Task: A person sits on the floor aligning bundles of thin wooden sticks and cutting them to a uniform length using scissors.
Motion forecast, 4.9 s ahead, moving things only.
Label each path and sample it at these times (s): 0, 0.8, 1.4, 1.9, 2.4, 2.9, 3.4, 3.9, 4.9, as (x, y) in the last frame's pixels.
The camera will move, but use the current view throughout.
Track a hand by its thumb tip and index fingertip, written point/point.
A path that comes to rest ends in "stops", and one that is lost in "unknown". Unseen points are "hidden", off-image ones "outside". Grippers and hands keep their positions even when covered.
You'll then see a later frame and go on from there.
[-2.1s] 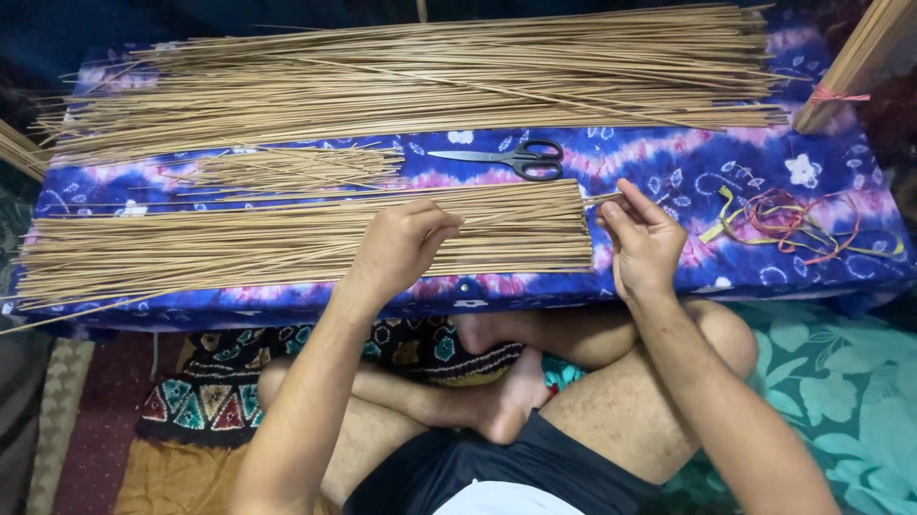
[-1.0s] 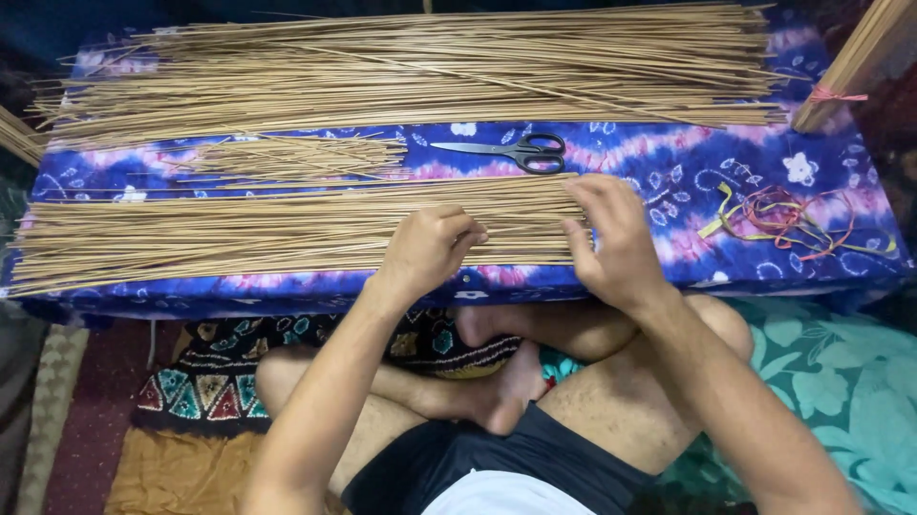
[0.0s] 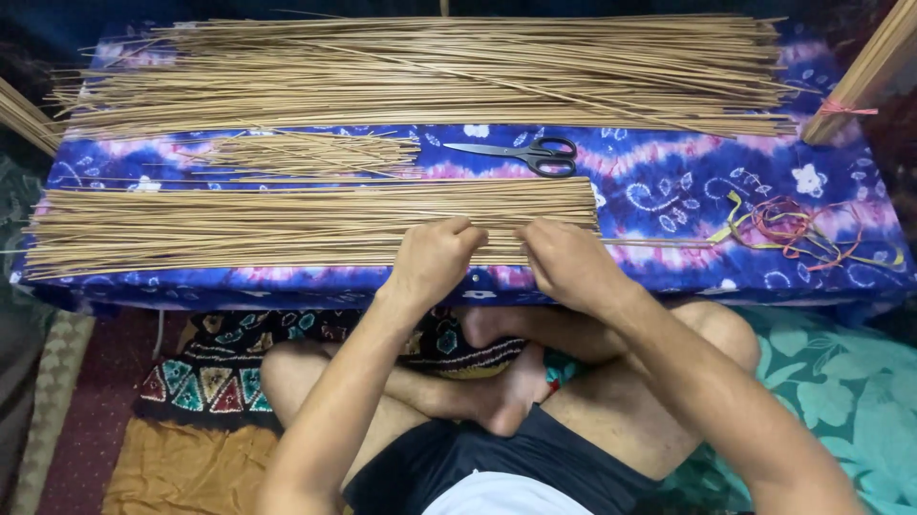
pair of thin wooden sticks: (444, 240) (533, 252) (633, 262) (654, 259) (654, 274) (642, 297) (565, 248) (541, 290) (493, 319)
left hand: (478, 236)/(475, 243) (482, 244)/(475, 250) (459, 236)/(456, 238) (448, 235)/(444, 236) (476, 243)/(469, 247) (463, 239)/(461, 243) (447, 224)/(455, 224) (430, 217)/(431, 204) (408, 228)/(401, 215)
right hand: (529, 250)/(529, 246) (517, 260)/(518, 257) (542, 256)/(537, 251) (563, 252)/(557, 248) (549, 266)/(536, 255) (541, 270)/(529, 265) (507, 223)/(487, 219) (487, 246)/(467, 241) (552, 162)/(550, 148)

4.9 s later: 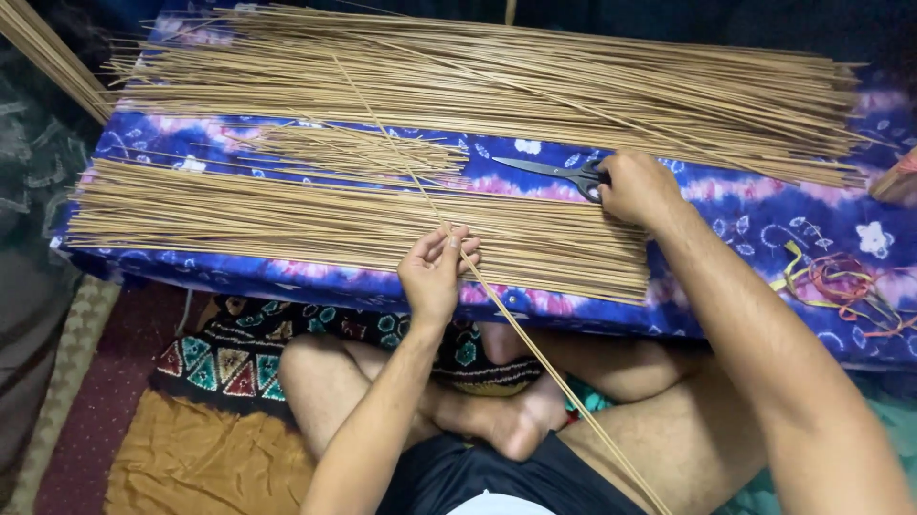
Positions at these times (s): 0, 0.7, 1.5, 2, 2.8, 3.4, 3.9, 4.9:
black-handled scissors: (570, 175) (559, 189) (500, 221) (502, 221) (567, 167) (574, 174) stops
pair of thin wooden sticks: (527, 343) (528, 345) (524, 344) (525, 346) (551, 376) (590, 356) (630, 298) (676, 273)
left hand: (454, 239)/(448, 225) (459, 238)/(455, 224) (461, 245)/(461, 230) (461, 245)/(461, 229) (458, 242)/(456, 226) (436, 211)/(429, 203) (348, 187)/(340, 180) (462, 239)/(461, 237)
right hand: (605, 189)/(604, 175) (576, 220)/(597, 199) (515, 246)/(548, 224) (516, 248)/(552, 224) (593, 185)/(602, 170) (515, 272)/(504, 281) (551, 264)/(540, 273) (594, 258)/(589, 259)

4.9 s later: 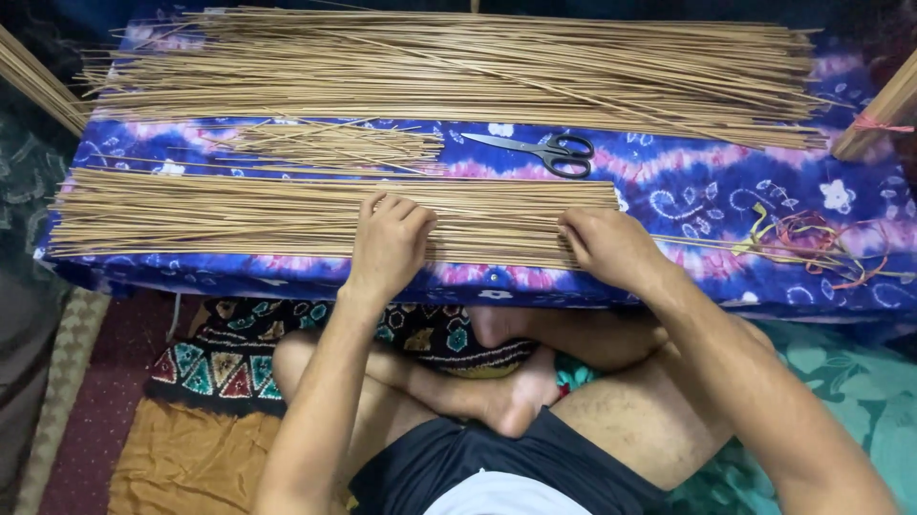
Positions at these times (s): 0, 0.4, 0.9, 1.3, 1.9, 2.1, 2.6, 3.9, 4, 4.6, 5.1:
pair of thin wooden sticks: (645, 239) (557, 240) (472, 237) (417, 223) (364, 213) (362, 207) (362, 214) hidden hidden hidden hidden
left hand: (437, 224)/(436, 222) (495, 233)/(493, 233) (491, 237)/(489, 236) (449, 225)/(448, 223) (465, 214)/(464, 215) (473, 206)/(472, 207) (464, 210)/(463, 208) (480, 230)/(475, 198) (480, 230)/(475, 198) (474, 207)/(467, 181) (474, 128)/(472, 117)
right hand: (566, 232)/(562, 233) (530, 240)/(530, 243) (542, 244)/(543, 246) (578, 232)/(575, 231) (609, 227)/(599, 222) (637, 217)/(630, 205) (627, 220)/(630, 209) (593, 257)/(631, 206) (594, 255)/(636, 203) (592, 188)/(608, 158) (540, 94)/(543, 86)

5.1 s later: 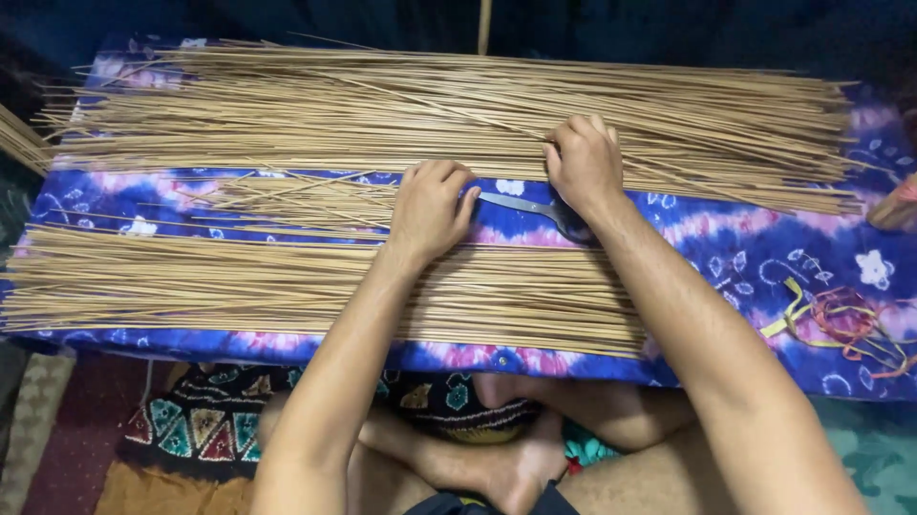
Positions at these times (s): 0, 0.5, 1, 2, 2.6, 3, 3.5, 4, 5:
pair of thin wooden sticks: hidden hidden (490, 194) (409, 304) (348, 304) (342, 298) (354, 297) stops
long thin wooden stick: (537, 136) (534, 149) (529, 166) (567, 181) stops
left hand: (475, 194)/(473, 180) (472, 199)/(472, 187) (493, 244)/(500, 219) (443, 311)/(453, 320) (461, 304)/(468, 312) (472, 297)/(478, 302) (475, 304)/(478, 304) (480, 306)/(481, 303) (479, 298)/(480, 294)
right hand: (548, 149)/(551, 141) (551, 139)/(551, 139) (558, 205)/(557, 207) (617, 326)/(614, 321) (623, 321)/(621, 316) (634, 309)/(632, 303) (644, 313)/(643, 309) (645, 316)/(643, 315) (645, 319)/(641, 319)

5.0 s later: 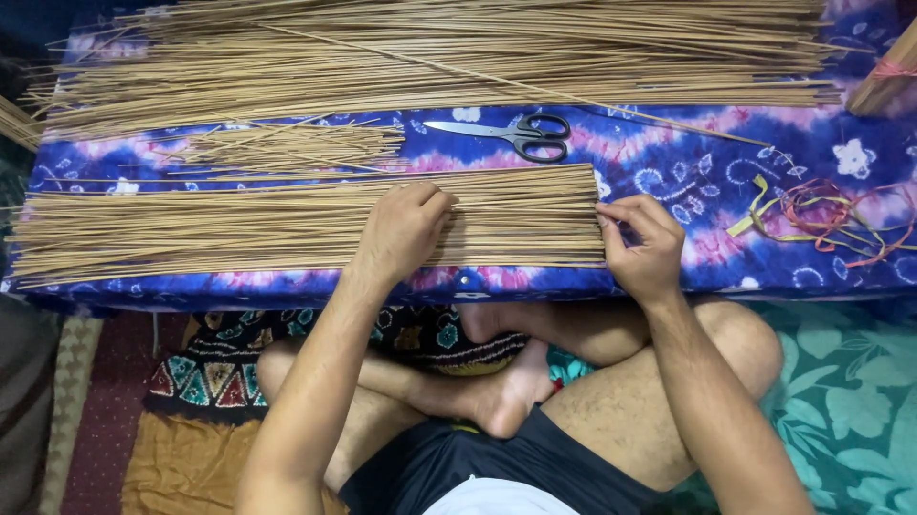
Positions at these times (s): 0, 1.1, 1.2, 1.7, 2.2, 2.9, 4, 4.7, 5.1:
pair of thin wooden sticks: (322, 212) (314, 221) (311, 224) (321, 273) (322, 281) (314, 281) (425, 250) (541, 251) (626, 271)
left hand: (447, 214)/(446, 209) (441, 225)/(438, 224) (440, 227)/(439, 226) (445, 245)/(454, 248) (446, 256)/(459, 257) (456, 252)/(465, 257) (464, 245)/(460, 249) (462, 241)/(456, 245) (456, 239)/(452, 239)
right hand: (602, 212)/(596, 210) (597, 220)/(592, 217) (600, 221)/(596, 215) (602, 217)/(618, 191) (608, 223)/(626, 195) (547, 234)/(546, 195) (525, 255)/(523, 252) (534, 254)/(526, 250) (519, 261)/(519, 256)

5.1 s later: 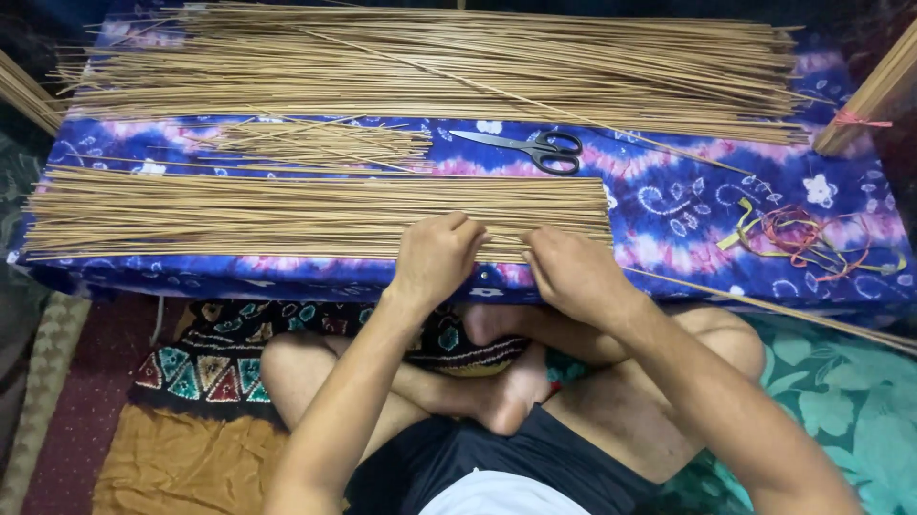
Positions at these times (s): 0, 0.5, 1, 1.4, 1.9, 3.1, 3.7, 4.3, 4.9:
black-handled scissors: (532, 149) (532, 149) (532, 149) (532, 149) (532, 149) (532, 149) (533, 150) (488, 196) (471, 197)
pair of thin wooden sticks: (638, 272) (673, 273) (661, 305) (665, 312) (607, 292) (507, 318) (507, 321) (511, 333) (509, 333)
left hand: (479, 235)/(475, 235) (462, 231)/(457, 231) (486, 242)/(480, 242) (487, 243)/(481, 246) (454, 222)/(455, 214) (423, 212)/(418, 201) (428, 216)/(426, 204) (434, 218)/(433, 206) (435, 222)/(436, 210)
right hand: (536, 259)/(536, 255) (572, 253)/(569, 254) (547, 265)/(535, 256) (542, 277)/(529, 263) (541, 246)/(521, 243) (535, 182)/(532, 170) (558, 165)/(567, 150) (501, 222)/(535, 203) (487, 221)/(521, 198)

